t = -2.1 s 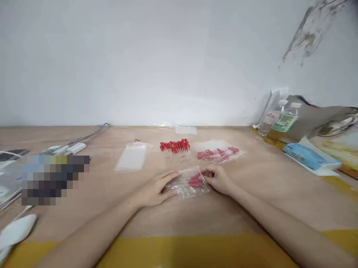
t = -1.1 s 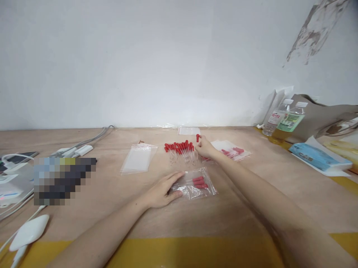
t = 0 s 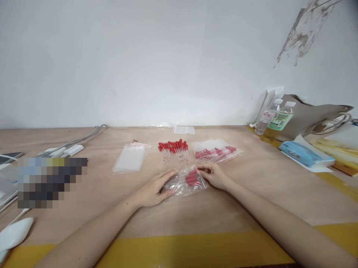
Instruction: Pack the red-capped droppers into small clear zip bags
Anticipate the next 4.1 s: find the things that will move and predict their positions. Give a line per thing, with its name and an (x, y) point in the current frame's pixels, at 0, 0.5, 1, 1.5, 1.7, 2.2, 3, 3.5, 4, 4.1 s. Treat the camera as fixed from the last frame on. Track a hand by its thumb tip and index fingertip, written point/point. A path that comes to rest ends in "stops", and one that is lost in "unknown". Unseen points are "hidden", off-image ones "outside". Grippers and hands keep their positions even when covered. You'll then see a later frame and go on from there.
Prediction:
red-capped dropper: hidden hidden hidden (188, 145) (191, 143) (213, 165) (201, 176) (194, 178) stops
left hand: (174, 191)/(179, 171) (175, 191)/(180, 171) (174, 192)/(181, 176) (174, 193)/(184, 190) (174, 193)/(185, 187) (174, 192)/(185, 185) (176, 192)/(183, 175) stops
right hand: (198, 172)/(194, 170) (198, 171)/(195, 172) (187, 143)/(187, 141) (186, 139)/(185, 143) (191, 134)/(191, 136) (219, 154)/(219, 156) (207, 173)/(210, 172) (200, 174)/(201, 175) (194, 176)/(198, 177) (194, 181)/(199, 177)

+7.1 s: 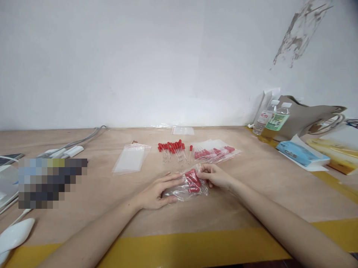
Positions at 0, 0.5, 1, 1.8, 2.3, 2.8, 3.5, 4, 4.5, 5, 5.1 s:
small clear zip bag: (187, 185) (204, 145) (195, 151) (199, 149) (206, 151) stops
small clear zip bag: (130, 159) (130, 159) (130, 158) (130, 158) (130, 158) (132, 156) (183, 185) (184, 184) (182, 184) (184, 185) (185, 185)
red-capped dropper: (191, 153) (191, 153) hidden hidden hidden hidden (211, 159) (204, 168) (195, 175) (191, 181) (190, 183)
left hand: (177, 199)/(187, 181) (146, 163)/(142, 155) (140, 163)/(136, 157) (139, 164)/(137, 166) (137, 164)/(137, 167) (135, 158)/(137, 159) (176, 198)/(185, 189) (177, 199)/(186, 187) (177, 199)/(188, 184) (174, 197)/(182, 181) (175, 197)/(183, 181)
right hand: (195, 175)/(200, 176) (209, 141)/(214, 143) (197, 151)/(201, 148) (191, 154)/(190, 153) (194, 152)/(193, 153) unknown

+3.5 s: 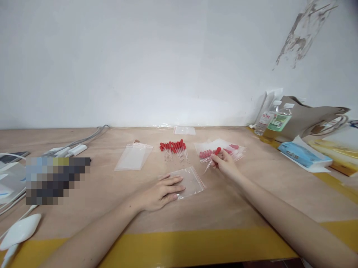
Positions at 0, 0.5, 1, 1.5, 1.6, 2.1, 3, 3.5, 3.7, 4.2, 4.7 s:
red-capped dropper: (213, 159) (206, 167) (196, 175) (193, 180) (192, 182) (188, 186) (190, 188) stops
red-capped dropper: hidden hidden hidden hidden hidden hidden (188, 149) (213, 162) (209, 166) (196, 180) (190, 185)
left hand: (178, 196)/(187, 188) (178, 198)/(187, 186) (178, 198)/(189, 183) (175, 195)/(183, 180) (176, 196)/(184, 180) (177, 197)/(184, 181) (176, 198)/(185, 186) (177, 197)/(186, 185) (178, 197)/(186, 185) (178, 197)/(185, 179) (178, 198)/(186, 182)
right hand: (210, 154)/(214, 155) (204, 164)/(209, 161) (201, 176)/(197, 175) (197, 181)/(192, 181) (199, 182)/(193, 179) (199, 182)/(197, 178) (188, 152)/(187, 150) (211, 159)/(216, 149) (208, 164)/(214, 158) (202, 178)/(203, 177) (202, 167)/(200, 167)

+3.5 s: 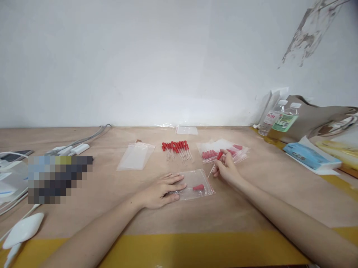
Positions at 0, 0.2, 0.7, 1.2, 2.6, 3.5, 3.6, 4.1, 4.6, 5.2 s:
red-capped dropper: (216, 162) (212, 167) (199, 180) (192, 186) (192, 186) (192, 186) (192, 186) hidden hidden hidden
red-capped dropper: hidden hidden hidden hidden (214, 152) (202, 179) (197, 181) (192, 183) stops
red-capped dropper: hidden hidden hidden hidden hidden hidden hidden hidden (187, 149) (213, 151)
right hand: (214, 160)/(219, 149) (211, 164)/(217, 159) (205, 179)/(206, 177) (205, 168)/(203, 168) (209, 161)/(213, 141) (208, 177)/(206, 175) (206, 179)/(205, 176) (203, 161)/(203, 160) (184, 145)/(185, 148) (213, 144)/(216, 140)

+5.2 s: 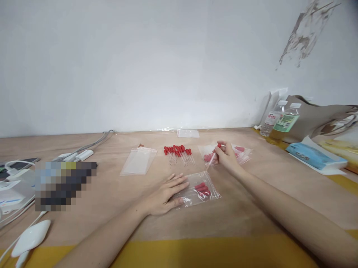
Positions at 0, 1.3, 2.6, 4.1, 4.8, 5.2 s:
small clear zip bag: (196, 189) (197, 188) (197, 190) (198, 188) (197, 188) (202, 171)
red-capped dropper: (215, 154) (193, 182) (193, 184) hidden hidden hidden
red-capped dropper: hidden hidden (220, 163) (197, 182) (193, 181) hidden
right hand: (214, 147)/(217, 143) (205, 178)/(203, 180) (219, 157)/(222, 150) (205, 179)/(203, 177) (202, 177)/(202, 178) unknown

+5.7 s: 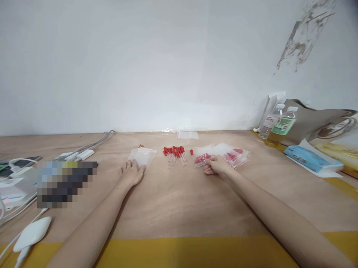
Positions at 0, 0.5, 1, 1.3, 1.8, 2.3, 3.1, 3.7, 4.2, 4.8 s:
small clear zip bag: (140, 159) (141, 159) (153, 155) (189, 189) (191, 188) (191, 182) stops
red-capped dropper: (192, 156) (192, 156) (201, 153) (205, 151) (217, 169) (204, 177) (194, 180) (191, 185) stops
left hand: (143, 165)/(135, 160) (138, 165)/(138, 168) (149, 164)/(153, 159) (178, 197)/(186, 184) (180, 198)/(187, 183) (181, 195)/(185, 177) (182, 194)/(187, 179) (178, 192)/(185, 182) stops
right hand: (201, 159)/(206, 162) (204, 153)/(208, 154) (190, 156)/(191, 154) (202, 148)/(204, 146) (213, 165)/(221, 158) (211, 177)/(211, 175) (200, 182)/(201, 181) (208, 170)/(207, 171) (187, 156)/(187, 157) (196, 154)/(195, 149)

